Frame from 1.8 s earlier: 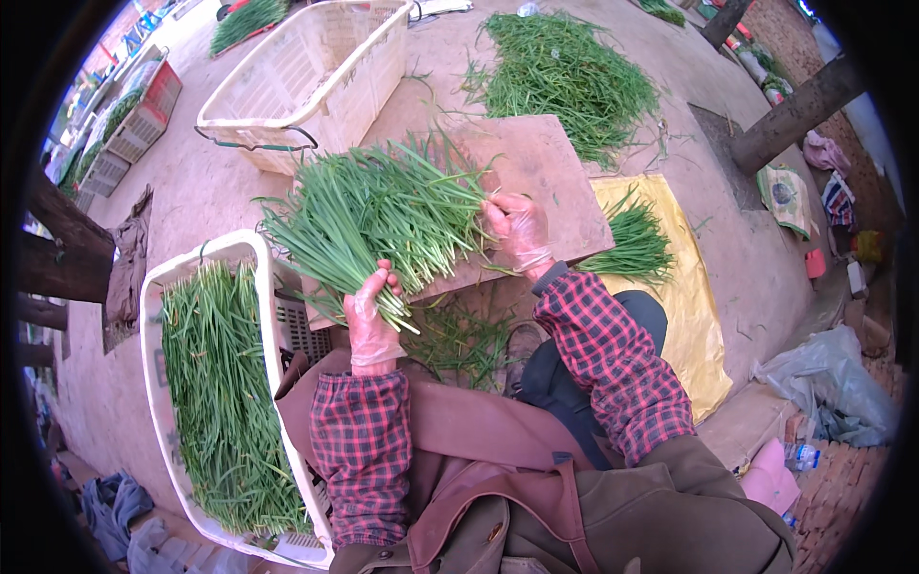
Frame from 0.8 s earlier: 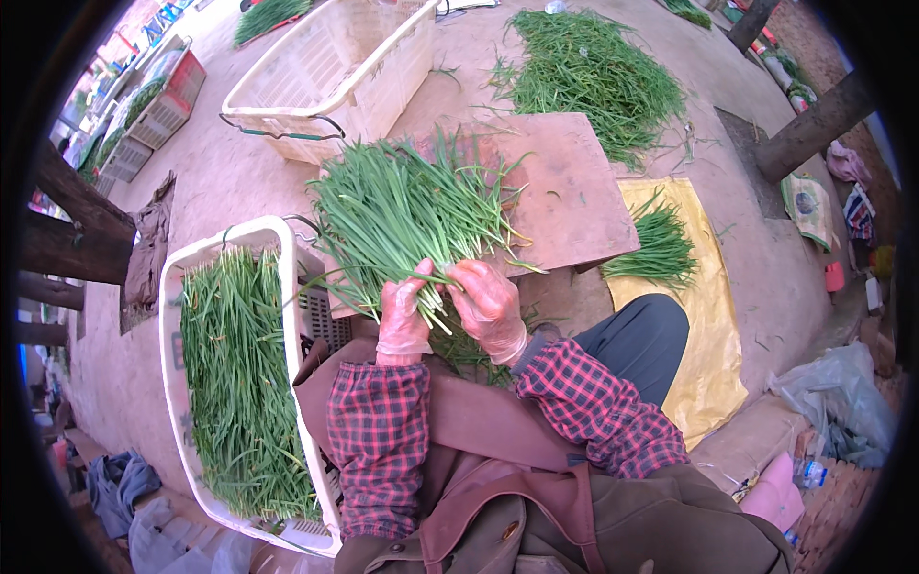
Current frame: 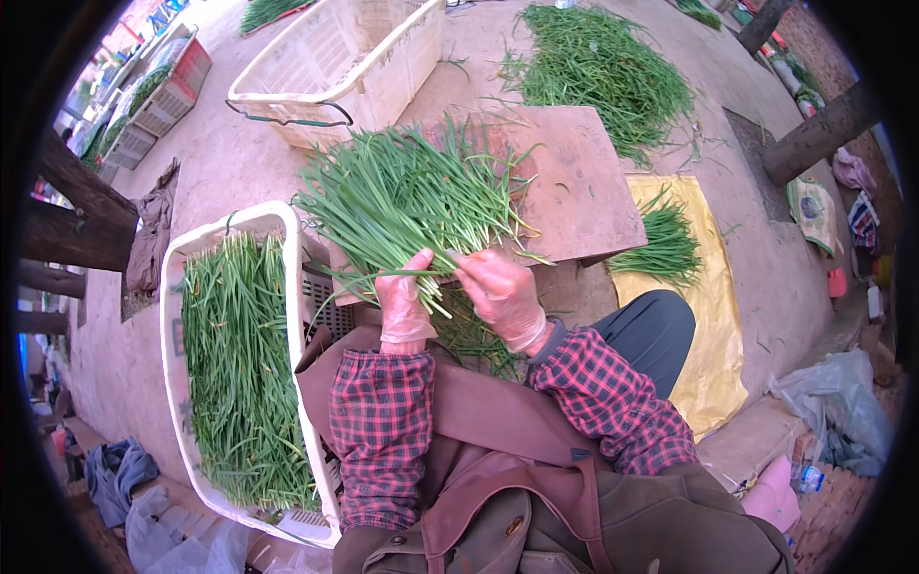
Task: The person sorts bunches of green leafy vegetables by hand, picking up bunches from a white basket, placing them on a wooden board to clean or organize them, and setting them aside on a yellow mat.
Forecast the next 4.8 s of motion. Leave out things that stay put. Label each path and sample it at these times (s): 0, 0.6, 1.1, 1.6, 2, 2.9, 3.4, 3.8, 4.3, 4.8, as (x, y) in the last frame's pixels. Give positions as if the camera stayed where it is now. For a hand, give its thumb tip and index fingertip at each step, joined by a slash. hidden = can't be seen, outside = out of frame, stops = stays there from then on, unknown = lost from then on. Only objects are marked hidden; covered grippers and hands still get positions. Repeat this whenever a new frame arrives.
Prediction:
bunch of green chives: (379, 230) (377, 228) (375, 226) (383, 225) (381, 220) (352, 226) (355, 229) (359, 220) (383, 224) (385, 221)
single chive stalk: (385, 273) (381, 251) hidden hidden hidden hidden hidden hidden hidden hidden
few chive stalks: hidden hidden hidden hidden hidden (530, 154) (507, 202) (506, 163) (449, 222) (457, 226)
left hand: (427, 253)/(422, 243) (423, 252)/(418, 245) (416, 252)/(420, 244) (422, 245)/(428, 235) (427, 248)/(420, 239) (405, 250)/(397, 237) (405, 249)/(398, 238) (414, 246)/(407, 234) (433, 251)/(437, 241) (435, 253)/(434, 242)
right hand: (464, 272)/(459, 256) (459, 268)/(453, 255) (508, 231)/(515, 228) (489, 241)/(490, 234) (472, 256)/(472, 259) (538, 175)/(532, 180) (516, 233)/(521, 231) (540, 191)/(538, 198) (465, 265)/(470, 266) (472, 253)/(473, 256)

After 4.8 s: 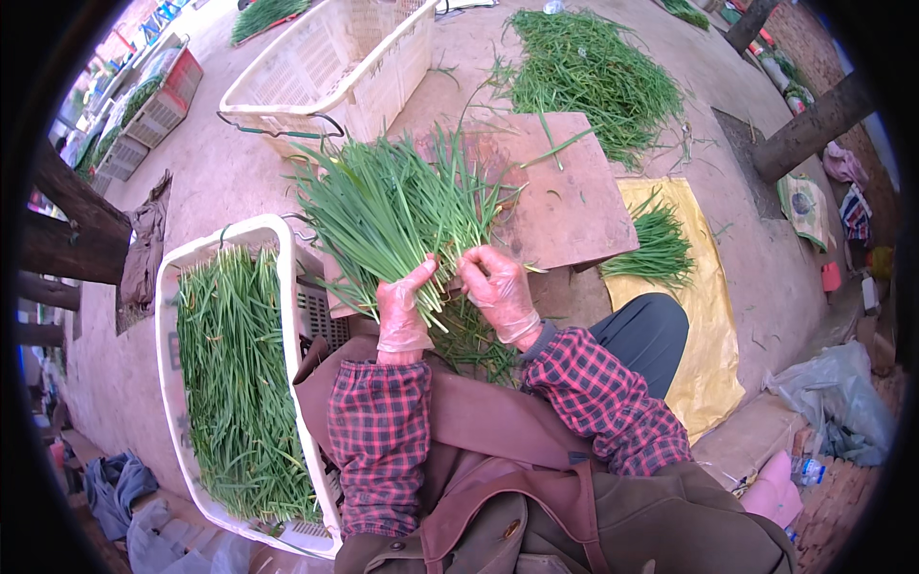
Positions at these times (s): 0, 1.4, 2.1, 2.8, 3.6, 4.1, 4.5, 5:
bunch of green chives: (376, 234) (415, 226) (353, 236) (371, 237) (313, 245) (356, 242) (355, 236) (376, 236)
left hand: (427, 264)/(426, 254) (457, 277)/(459, 265) (402, 256)/(404, 246) (417, 257)/(413, 243) (382, 251)/(367, 234) (399, 257)/(399, 243) (404, 255)/(402, 242) (422, 260)/(423, 250)
right hand: (464, 263)/(465, 266) (467, 236)/(472, 250) (480, 248)/(486, 253) (461, 285)/(465, 285) (483, 339)/(488, 340) (498, 237)/(503, 247) (520, 226)/(520, 229) (445, 284)/(447, 284)

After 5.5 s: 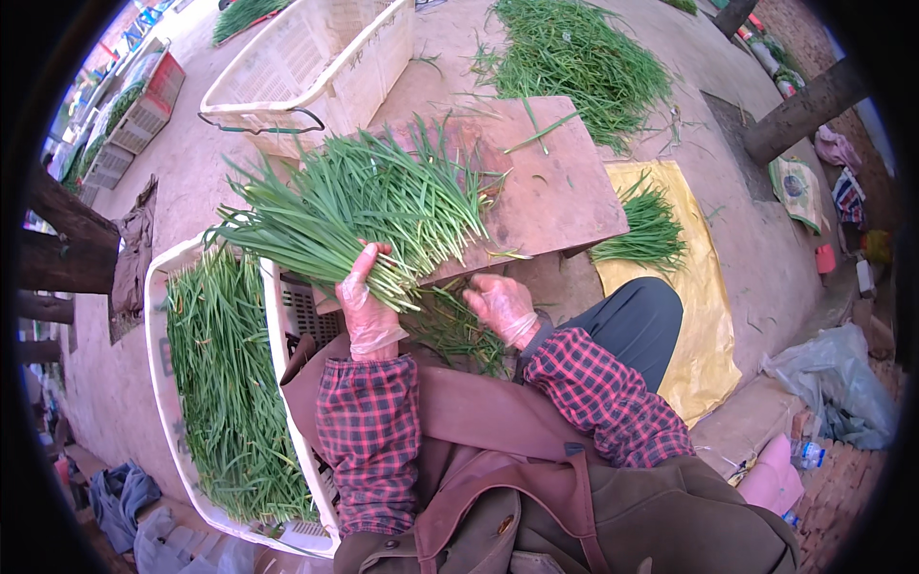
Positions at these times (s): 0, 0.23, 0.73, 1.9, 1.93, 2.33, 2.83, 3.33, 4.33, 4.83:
bunch of green chives: (313, 241) (335, 228) (331, 233) (357, 222) (354, 222) (359, 211) (341, 224) (335, 225) (349, 223) (347, 223)
left hand: (374, 246)/(373, 238) (388, 249)/(384, 239) (389, 247)/(390, 238) (407, 251)/(409, 241) (406, 252)/(409, 242) (415, 253)/(405, 238) (398, 249)/(390, 231) (399, 247)/(394, 231) stops
right hand: (472, 289)/(481, 293) (484, 237)/(493, 242) (500, 222)/(499, 225) (464, 255)/(463, 252) (469, 247)/(471, 244) (431, 230)/(430, 228) (474, 247)/(486, 251) (483, 220)/(481, 228) (491, 225)/(495, 228) (470, 250)/(472, 243)

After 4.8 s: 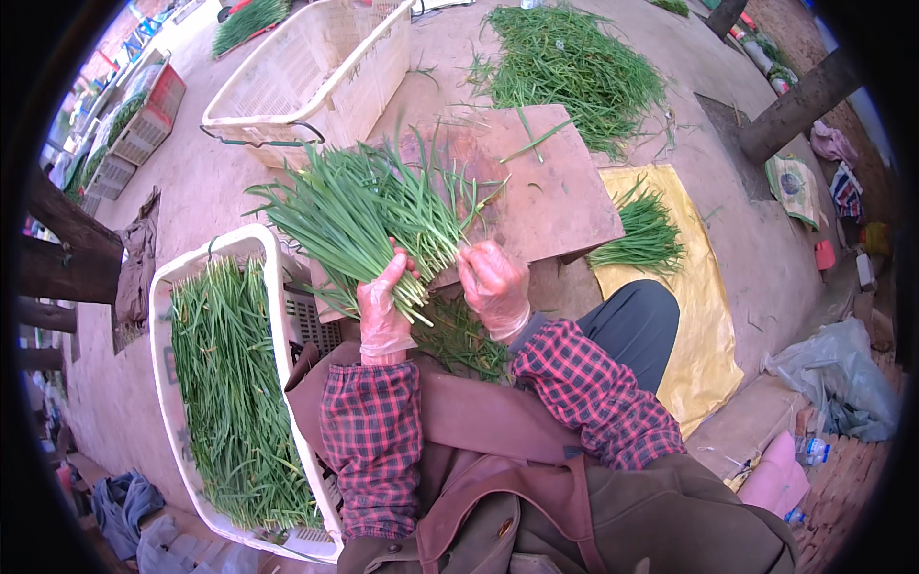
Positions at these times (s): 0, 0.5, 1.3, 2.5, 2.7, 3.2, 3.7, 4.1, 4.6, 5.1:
bunch of green chives: (345, 235) (352, 234) (334, 238) (319, 244) (326, 241) (320, 243) (324, 242) (351, 238) (349, 232) (334, 235)
thin chive leaf: hidden hidden (461, 185) (494, 157) (557, 67) hidden hidden hidden hidden hidden
left hand: (401, 258)/(395, 243) (400, 257)/(403, 251) (390, 260)/(380, 238) (371, 262)/(372, 254) (378, 260)/(378, 252) (378, 258)/(378, 251) (378, 256)/(379, 249) (398, 259)/(399, 249) (404, 261)/(402, 250) (384, 261)/(383, 248)
right hand: (464, 258)/(466, 252) (449, 290)/(442, 280) (488, 221)/(486, 225) (509, 185)/(511, 190) (547, 96)/(552, 96) (464, 242)/(469, 247) (556, 149)/(551, 147) (431, 262)/(434, 260) (435, 259)/(433, 250) (465, 246)/(467, 249)

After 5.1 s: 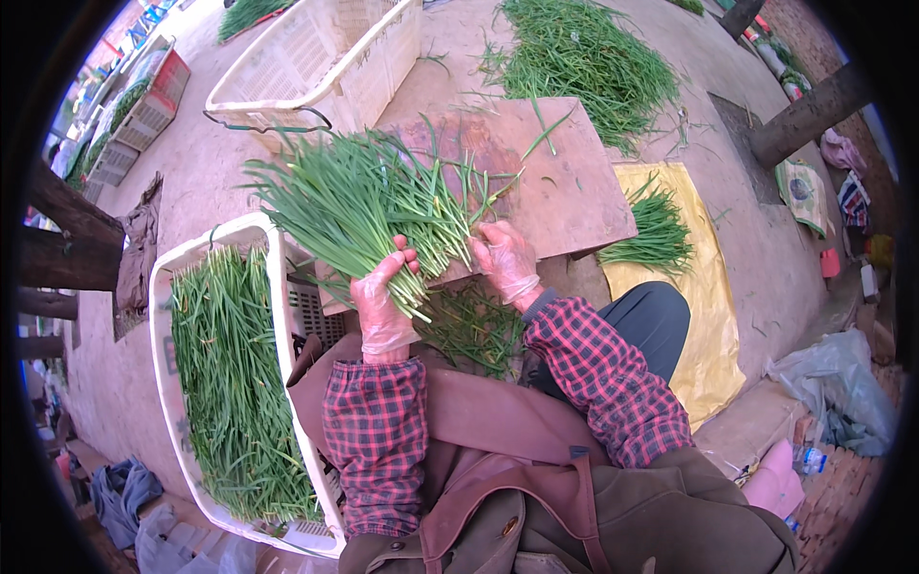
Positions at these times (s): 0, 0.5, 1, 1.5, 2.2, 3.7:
bunch of green chives: (342, 224) (341, 225) (361, 225) (361, 218) (327, 232) (344, 222)
chive stalk with pale stem: (457, 208) (514, 113) (414, 229) (395, 217) hidden hidden
left hand: (394, 252)/(393, 239) (396, 247)/(395, 238) (414, 247)/(414, 241) (413, 249)/(412, 243) (382, 251)/(384, 241) (404, 248)/(400, 244)
right hand: (478, 239)/(480, 241) (542, 163)/(540, 158) (453, 273)/(440, 254) (434, 236)/(427, 240) (458, 238)/(461, 239) (471, 275)/(473, 270)

